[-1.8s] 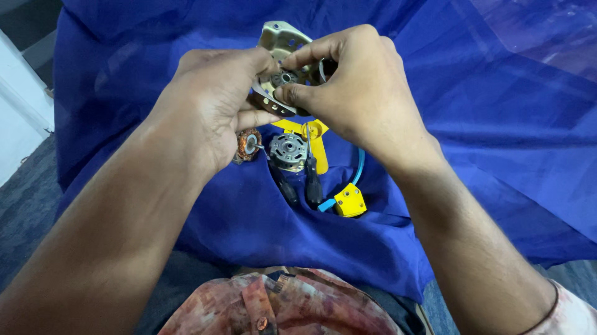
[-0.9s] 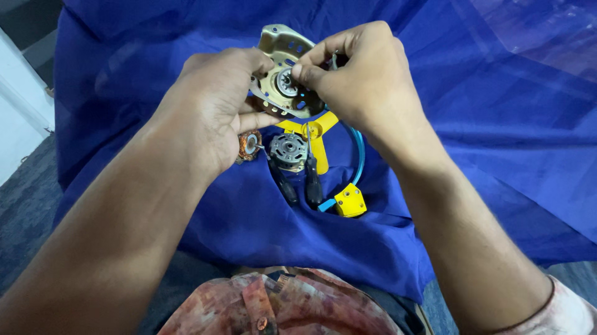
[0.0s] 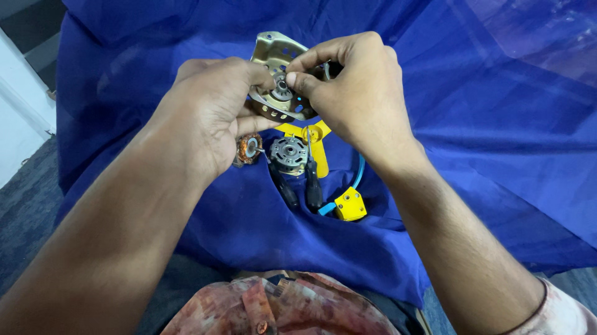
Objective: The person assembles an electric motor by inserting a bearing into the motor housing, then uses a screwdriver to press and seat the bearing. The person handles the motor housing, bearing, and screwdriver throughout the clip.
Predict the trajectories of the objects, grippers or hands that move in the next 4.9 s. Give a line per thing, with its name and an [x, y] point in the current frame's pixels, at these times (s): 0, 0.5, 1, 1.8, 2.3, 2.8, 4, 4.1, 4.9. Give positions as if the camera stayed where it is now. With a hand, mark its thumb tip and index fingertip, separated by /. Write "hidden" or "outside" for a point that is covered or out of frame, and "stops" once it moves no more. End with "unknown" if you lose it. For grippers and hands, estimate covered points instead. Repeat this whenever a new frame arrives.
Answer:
brass-coloured motor housing: [284, 77] [284, 78] [289, 80] [289, 78] [289, 79] [307, 69] [299, 73] [293, 76] [284, 86]
left hand: [272, 74]/[276, 78] [273, 70]/[278, 78] [268, 59]/[275, 72] [258, 60]/[268, 71] [261, 54]/[277, 62] [282, 83]/[285, 44] [273, 54]/[290, 70] [273, 59]/[288, 76] [282, 92]/[276, 85]
right hand: [292, 76]/[296, 65] [293, 76]/[299, 66] [314, 46]/[316, 59] [320, 50]/[334, 57] [296, 84]/[300, 76] [304, 90]/[300, 82] [308, 81]/[305, 83] [307, 81]/[305, 84] [306, 94]/[302, 81]

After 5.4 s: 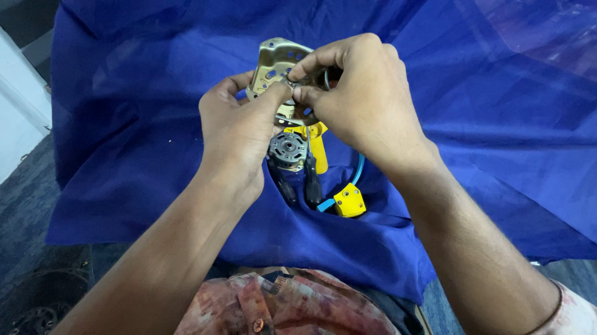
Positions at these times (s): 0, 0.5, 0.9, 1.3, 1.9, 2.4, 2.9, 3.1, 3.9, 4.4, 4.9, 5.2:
brass-coloured motor housing: [283, 80] [283, 86] [283, 81] [286, 78] [285, 79] [283, 79] [281, 77] [286, 83] [284, 91] [277, 98] stops
slotted bearing retainer washer: [288, 87] [291, 94] [294, 90] [292, 86] [292, 86] [288, 87] [289, 86] [288, 92] [279, 98] [271, 104] stops
silver ring-shaped bearing cap: [331, 78] [331, 80] [334, 75] [334, 73] [334, 74] [330, 75] [332, 73] [332, 77] [333, 64] [315, 67] [321, 59] [314, 65]
left hand: [287, 86]/[273, 79] [285, 89]/[258, 73] [285, 83]/[263, 69] [283, 78]/[269, 65] [285, 86]/[264, 62] [279, 82]/[262, 62] [280, 79]/[264, 62] [278, 74]/[270, 69] [253, 71]/[263, 83] [249, 83]/[256, 91] stops
right hand: [299, 92]/[298, 68] [295, 106]/[302, 77] [297, 102]/[307, 75] [293, 102]/[305, 77] [295, 102]/[304, 66] [292, 104]/[299, 66] [292, 102]/[300, 68] [294, 106]/[302, 73] [323, 67]/[319, 51] [316, 56]/[302, 58] [304, 58]/[307, 64] [329, 34]/[308, 62]

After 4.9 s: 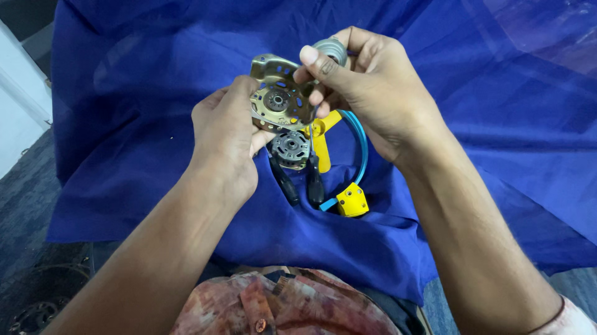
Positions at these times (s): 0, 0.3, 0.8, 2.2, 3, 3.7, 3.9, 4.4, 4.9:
brass-coloured motor housing: [282, 92] [281, 91] [283, 93] [265, 101] [219, 88] [223, 90] [219, 94] [253, 90] [262, 95]
slotted bearing retainer washer: [276, 100] [277, 96] [279, 99] [264, 107] [219, 93] [222, 94] [218, 99] [249, 97] [260, 101]
silver ring-shaped bearing cap: [327, 56] [320, 62] [326, 81] [316, 96] [248, 176] [241, 191] [259, 167] [261, 90] [266, 95]
left hand: [256, 81]/[265, 86] [253, 77]/[263, 85] [258, 81]/[267, 87] [238, 93]/[253, 95] [189, 82]/[200, 84] [189, 85]/[205, 85] [188, 88]/[203, 88] [221, 84]/[238, 86] [235, 85]/[252, 87]
right hand: [310, 54]/[312, 61] [335, 31]/[314, 58] [304, 87]/[319, 68] [298, 109]/[303, 87] [239, 191]/[247, 169] [246, 207]/[240, 182] [272, 183]/[253, 162] [265, 107]/[264, 70] [270, 113]/[267, 76]

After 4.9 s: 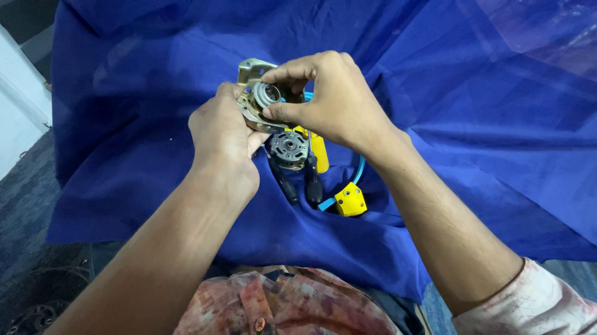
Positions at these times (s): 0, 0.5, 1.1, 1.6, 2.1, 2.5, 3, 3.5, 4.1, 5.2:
brass-coloured motor housing: [263, 96] [266, 104] [267, 102] [262, 99] [251, 92] [264, 79] [268, 89] [273, 89] [266, 98] [284, 39]
slotted bearing retainer washer: [261, 102] [272, 106] [272, 105] [270, 104] [265, 90] [261, 78] [266, 84] [271, 90] hidden hidden
silver ring-shaped bearing cap: [267, 96] [268, 107] [269, 106] [267, 108] [255, 99] [260, 83] [265, 98] [271, 98] [263, 104] [282, 37]
left hand: [236, 86]/[253, 88] [244, 95]/[257, 96] [243, 93]/[258, 96] [260, 93]/[255, 95] [259, 96]/[237, 83] [261, 81]/[237, 68] [266, 91]/[241, 82] [271, 96]/[248, 83] [262, 99]/[260, 94] [280, 55]/[241, 65]
right hand: [271, 114]/[267, 77] [276, 124]/[267, 88] [275, 122]/[269, 88] [266, 122]/[265, 82] [278, 99]/[277, 71] [276, 82]/[269, 83] [280, 92]/[278, 91] [290, 95]/[281, 94] [273, 90]/[272, 98] [307, 54]/[300, 21]

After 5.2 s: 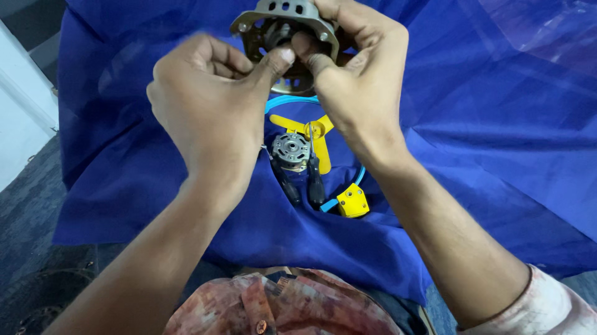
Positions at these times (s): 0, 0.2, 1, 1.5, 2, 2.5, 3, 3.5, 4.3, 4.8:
brass-coloured motor housing: [286, 39] [282, 42] [275, 72] [280, 41] [282, 43] [278, 40] [270, 45] [260, 83] [225, 101] [212, 71]
large black-handled screwdriver: [314, 170] [314, 170] [314, 170] [314, 170] [314, 170] [314, 170] [314, 170] [314, 170] [312, 165] [297, 139]
left hand: [282, 55]/[244, 65] [278, 67]/[267, 63] [261, 45]/[263, 46] [265, 13]/[267, 5] [260, 17]/[274, 12] [255, 20]/[274, 16] [245, 31]/[267, 24] [250, 70]/[255, 67] [207, 83]/[210, 90] [194, 59]/[202, 57]
right hand: [310, 53]/[302, 21] [314, 60]/[300, 17] [289, 95]/[287, 62] [314, 32]/[300, 7] [315, 37]/outside [308, 33]/outside [301, 28]/outside [290, 64]/[280, 47] [308, 166]/[321, 159] [300, 132]/[284, 139]

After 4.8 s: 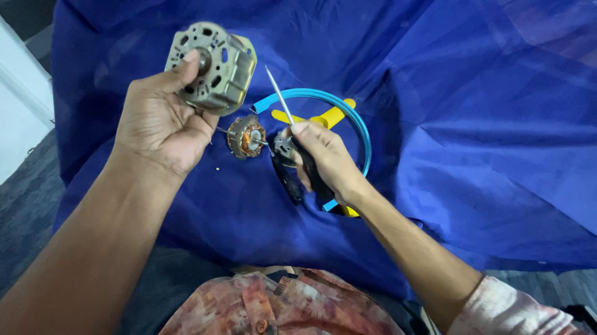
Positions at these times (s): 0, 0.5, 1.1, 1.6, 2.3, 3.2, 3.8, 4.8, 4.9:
brass-coloured motor housing: [211, 69] [223, 43] [229, 36] [224, 45] [219, 34] [230, 34] [228, 31] [233, 34] [234, 35]
large black-handled screwdriver: [298, 138] [296, 128] [303, 108] [300, 104] [317, 93] [321, 94] [325, 94] [329, 92] [331, 90]
left hand: [192, 57]/[200, 54] [210, 29]/[214, 13] [212, 20]/outside [187, 29]/[202, 25] [179, 9]/[201, 1] [198, 4]/outside [185, 1]/outside [192, 4]/outside [193, 5]/outside
right hand: [302, 130]/[286, 138] [297, 117]/[271, 118] [303, 108]/[280, 103] [301, 97]/[275, 91] [321, 92]/[294, 80] [327, 101]/[301, 79] [338, 83]/[300, 80] [340, 78]/[303, 74] [338, 78]/[307, 71]

